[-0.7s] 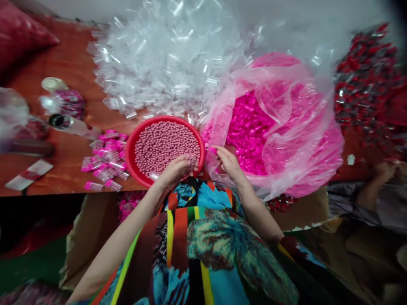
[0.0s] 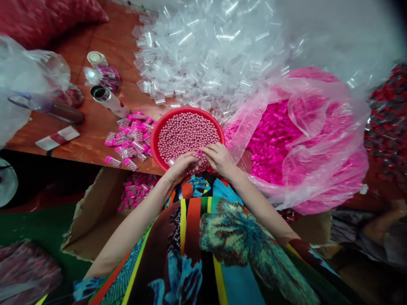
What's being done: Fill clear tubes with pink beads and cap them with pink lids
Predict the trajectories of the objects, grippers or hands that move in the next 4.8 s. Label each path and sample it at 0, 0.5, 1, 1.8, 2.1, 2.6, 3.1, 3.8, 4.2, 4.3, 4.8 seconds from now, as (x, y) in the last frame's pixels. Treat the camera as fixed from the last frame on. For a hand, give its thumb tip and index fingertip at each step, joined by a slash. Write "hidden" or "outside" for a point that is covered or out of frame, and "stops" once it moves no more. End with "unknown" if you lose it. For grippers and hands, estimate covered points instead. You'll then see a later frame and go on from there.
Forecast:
clear plastic tube: (199, 160) (197, 158) (200, 160) (197, 162) (200, 161) (199, 159) (199, 159) (198, 159) (185, 139) (182, 134) (166, 108)
pink lid: (200, 153) (196, 150) (199, 152) (198, 155) (198, 153) (199, 152) (198, 152) (199, 153) (184, 136) (180, 132) (162, 111)
clear plastic tube: (172, 162) (172, 162) (172, 162) (172, 162) (172, 162) (172, 162) (172, 162) (172, 162) (172, 162) (174, 165) (183, 151)
left hand: (199, 160)/(200, 158) (195, 156)/(195, 158) (198, 156)/(197, 158) (200, 157)/(198, 160) (199, 154)/(198, 155) (200, 153)/(197, 157) (199, 152)/(196, 158) (199, 151)/(197, 158) (146, 131)/(144, 125) (149, 135)/(145, 128) (189, 154)/(188, 150)
right hand: (203, 154)/(197, 149) (196, 148)/(192, 149) (198, 151)/(194, 151) (198, 157)/(194, 158) (207, 148)/(210, 147) (193, 165)/(194, 147) (192, 165)/(192, 148) (189, 165)/(192, 147) (179, 169)/(179, 161) (176, 170)/(176, 164) (186, 155)/(185, 154)

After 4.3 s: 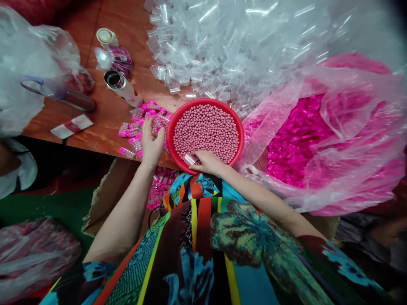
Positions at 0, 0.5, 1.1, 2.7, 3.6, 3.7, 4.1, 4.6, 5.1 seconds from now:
clear plastic tube: (197, 126) (181, 97) stops
pink lid: (195, 124) (177, 101) stops
clear plastic tube: (189, 159) (204, 145) (220, 144) (229, 143) (236, 147) (240, 150) (235, 154) (227, 154) (222, 153)
pink lid: hidden hidden hidden hidden (265, 153) (257, 145) (233, 140) (226, 143) (226, 139)
left hand: (168, 128)/(162, 119) (210, 150)/(207, 146) (216, 152)/(215, 141) (223, 146)/(222, 144) (233, 153)/(224, 144) (237, 155)/(229, 146) (228, 156)/(227, 144) (221, 157)/(224, 147) (216, 155)/(217, 146)
right hand: (192, 165)/(191, 158) (205, 151)/(203, 149) (216, 147)/(217, 143) (243, 167)/(243, 162) (270, 153)/(266, 149) (261, 148)/(257, 145) (237, 143)/(235, 139) (231, 147)/(227, 145) (230, 143)/(225, 140)

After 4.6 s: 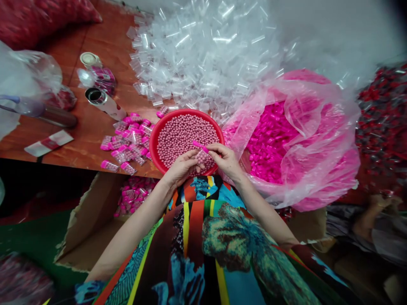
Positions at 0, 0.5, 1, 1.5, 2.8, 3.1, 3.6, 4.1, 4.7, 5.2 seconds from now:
clear plastic tube: (201, 157) (198, 157) (199, 158) (199, 157) (201, 158) (204, 158) (198, 157) (198, 161) (198, 163) (189, 160)
pink lid: (203, 148) (205, 144) (200, 150) (200, 149) (202, 149) (204, 150) (196, 148) (199, 153) (198, 157) (189, 155)
left hand: (201, 161)/(203, 152) (197, 160)/(198, 152) (198, 160)/(200, 155) (199, 161)/(200, 153) (201, 156)/(202, 151) (205, 158)/(204, 152) (200, 153)/(202, 153) (199, 154)/(203, 160) (203, 162)/(202, 164) (196, 156)/(195, 160)
right hand: (208, 151)/(205, 150) (209, 148)/(204, 146) (205, 154)/(200, 154) (203, 150)/(202, 149) (194, 166)/(197, 144) (199, 162)/(199, 147) (202, 155)/(204, 148) (192, 167)/(196, 151) (195, 168)/(193, 152) (190, 168)/(187, 150)

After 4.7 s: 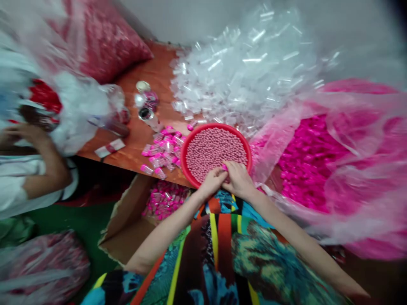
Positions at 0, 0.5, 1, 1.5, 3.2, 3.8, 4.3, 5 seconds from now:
clear plastic tube: (224, 174) (216, 170) (170, 143) hidden hidden hidden hidden hidden
pink lid: (225, 168) (216, 165) (171, 138) hidden hidden hidden hidden hidden
bunch of clear plastic tubes: hidden hidden hidden hidden (246, 91) (218, 150) (207, 161) (207, 161)
left hand: (230, 173)/(228, 175) (224, 167)/(221, 170) (174, 142)/(174, 139) (224, 150)/(229, 150) unknown
right hand: (221, 179)/(220, 163) (216, 177)/(214, 160) (241, 173)/(237, 169) (247, 181)/(240, 179) (237, 106)/(229, 107) (219, 167)/(214, 158) (218, 170)/(212, 167) (277, 175)/(271, 171)

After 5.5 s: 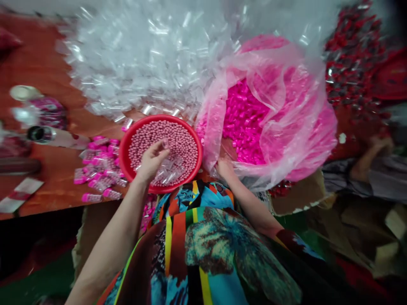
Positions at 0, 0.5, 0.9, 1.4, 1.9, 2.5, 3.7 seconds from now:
clear plastic tube: (164, 146) (167, 161) (171, 160) (176, 159) (175, 161) stops
pink lid: hidden (224, 143) (170, 150) (174, 150) (173, 152) stops
left hand: (171, 151)/(169, 143) (164, 156)/(173, 155) (171, 155)/(177, 154) (175, 155)/(180, 154) (174, 156)/(177, 154) (175, 159)/(178, 157) (178, 160)/(179, 158)
right hand: (215, 163)/(212, 161) (219, 145)/(212, 140) (174, 150)/(169, 147) (179, 150)/(173, 148) (178, 153)/(172, 153) (178, 157)/(171, 156) (179, 157)/(172, 156)

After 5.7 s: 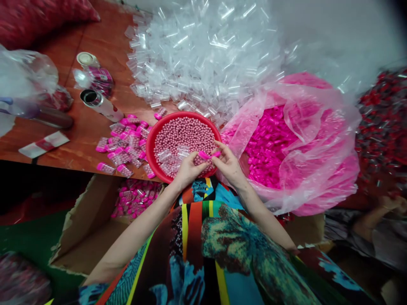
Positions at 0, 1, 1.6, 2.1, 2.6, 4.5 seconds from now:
clear plastic tube: (202, 161) (205, 162) (195, 163) (130, 148) hidden hidden
pink lid: (204, 156) (206, 153) (193, 157) (131, 143) hidden hidden
clear plastic tube: hidden hidden hidden (181, 153) (188, 150) (193, 158)
left hand: (211, 163)/(205, 160) (211, 159)/(208, 163) (201, 157)/(198, 164) (138, 146)/(132, 138) (186, 155)/(185, 144) (193, 152)/(199, 150)
right hand: (210, 157)/(209, 145) (202, 168)/(202, 149) (191, 172)/(189, 156) (183, 150)/(179, 149) (191, 148)/(189, 150) (234, 149)/(233, 146)

